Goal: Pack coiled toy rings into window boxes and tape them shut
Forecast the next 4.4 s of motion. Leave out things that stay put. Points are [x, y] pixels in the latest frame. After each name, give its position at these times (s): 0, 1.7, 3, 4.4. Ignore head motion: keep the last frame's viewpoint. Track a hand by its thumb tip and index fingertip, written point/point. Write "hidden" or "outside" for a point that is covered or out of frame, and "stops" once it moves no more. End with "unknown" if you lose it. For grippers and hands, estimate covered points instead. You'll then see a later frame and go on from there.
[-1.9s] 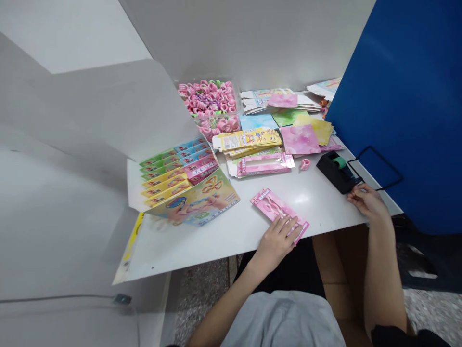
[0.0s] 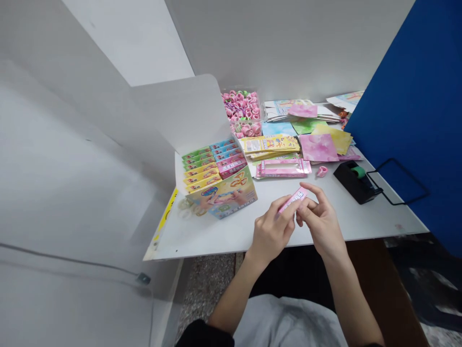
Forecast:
pink window box: [293, 201] [293, 205] [312, 206] [312, 208]
left hand: [290, 215]/[300, 201] [283, 208]/[295, 194] [296, 215]/[321, 203] [298, 216]/[321, 205]
right hand: [295, 202]/[298, 187] [377, 192]/[374, 189] [372, 185]/[382, 191] unknown

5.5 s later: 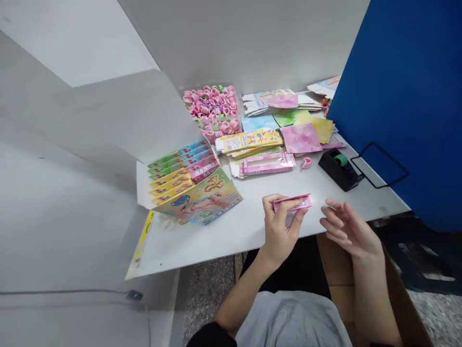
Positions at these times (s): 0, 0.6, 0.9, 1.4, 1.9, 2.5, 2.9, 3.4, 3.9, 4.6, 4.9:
pink window box: [292, 203] [293, 207] [292, 206] [293, 205] [292, 204] [296, 214] stops
left hand: [304, 210]/[301, 202] [303, 213]/[306, 205] [302, 213]/[308, 204] [303, 211]/[308, 201] [302, 210]/[305, 201] [317, 238]/[295, 189] [322, 241]/[297, 196] stops
right hand: [344, 203]/[325, 203] [332, 206]/[314, 205] [330, 205]/[312, 206] [328, 200]/[317, 191] [302, 218]/[301, 193] [321, 193]/[319, 180] [362, 172]/[360, 174] [355, 170]/[357, 174] [359, 172]/[362, 176] [361, 173]/[368, 168] [355, 176]/[366, 177]

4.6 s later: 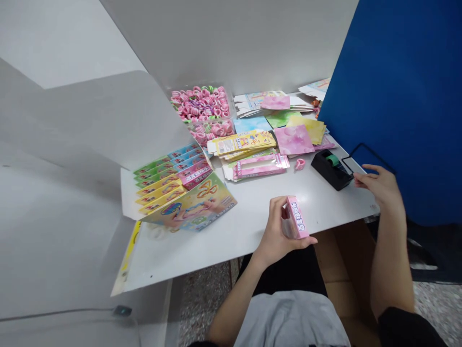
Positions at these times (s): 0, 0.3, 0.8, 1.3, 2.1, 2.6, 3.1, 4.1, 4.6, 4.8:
pink window box: [295, 218] [296, 218] [296, 217] [292, 223] [286, 230] [287, 230] [289, 232] [271, 274] [253, 189] [224, 139]
left hand: [320, 243]/[294, 199] [319, 243]/[294, 199] [320, 242]/[295, 200] [315, 269]/[285, 203] [292, 235]/[296, 228] [292, 235]/[299, 226] [292, 236]/[305, 230] [278, 261]/[261, 197] [154, 182]/[185, 181] [171, 181]/[190, 184]
right hand: [352, 173]/[358, 169] [347, 176]/[356, 177] [346, 177]/[353, 179] [349, 181]/[351, 187] [331, 224]/[310, 223] [323, 222]/[302, 222] [321, 216]/[302, 220] [289, 266]/[280, 223] [264, 190]/[290, 143] [240, 127]/[266, 95]

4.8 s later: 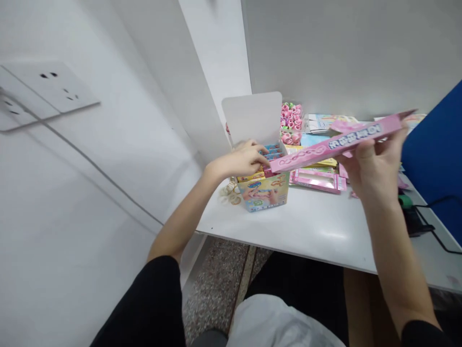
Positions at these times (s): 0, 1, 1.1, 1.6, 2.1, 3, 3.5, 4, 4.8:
pink window box: [336, 146] [271, 145] [271, 152] [277, 159] [270, 161] [276, 169] stops
pink watercolor insert card: [345, 167] [345, 167] [345, 167] [345, 167] [345, 167] [345, 167] [354, 168] [358, 134] [328, 179]
right hand: [358, 140]/[376, 122] [271, 145]/[265, 117] [271, 151]/[267, 127] [286, 150]/[278, 148] [279, 155]/[273, 152] [319, 150]/[317, 142] [339, 158]/[344, 157] [363, 143]/[368, 131] [345, 187]/[345, 172]

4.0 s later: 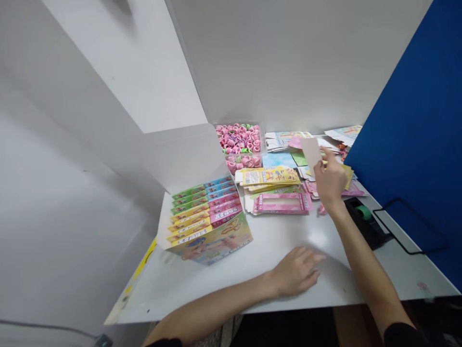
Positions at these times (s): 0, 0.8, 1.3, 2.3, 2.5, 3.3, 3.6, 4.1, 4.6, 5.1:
pink watercolor insert card: [312, 154] [295, 215] [293, 201] [299, 216] [295, 215] [295, 228] [295, 204] [290, 209] stops
left hand: [318, 274]/[324, 257] [284, 221]/[279, 213] [282, 216]/[278, 205] [281, 224]/[280, 223] [278, 217]/[276, 224] [280, 215]/[281, 204] [296, 231]/[280, 200] [281, 216]/[279, 220] [284, 222]/[280, 215] [286, 221]/[280, 216]
right hand: [319, 164]/[320, 150] [311, 215]/[309, 195] [309, 210]/[310, 198] [314, 214]/[314, 209] [309, 207]/[310, 205] [309, 213]/[303, 197] [315, 204]/[312, 194] [309, 208]/[311, 213] [320, 215]/[314, 207] [316, 207]/[317, 211]

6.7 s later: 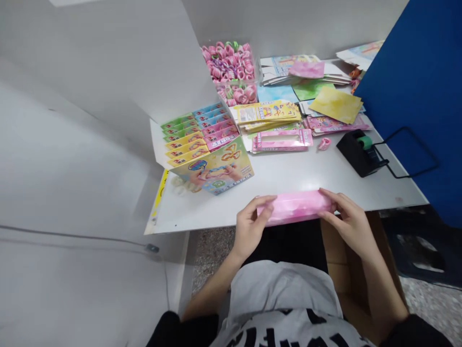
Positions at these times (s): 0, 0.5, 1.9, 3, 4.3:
pink watercolor insert card: [296, 207] [295, 200] [291, 198] [290, 192] [313, 193]
left hand: [272, 204]/[274, 197] [281, 193]/[278, 176] [282, 194]/[286, 188] [285, 210]/[291, 196] [319, 186]/[296, 166]
right hand: [320, 209]/[318, 190] [309, 190]/[307, 180] [307, 206]/[306, 185] [310, 205]/[303, 197] [308, 205]/[324, 177]

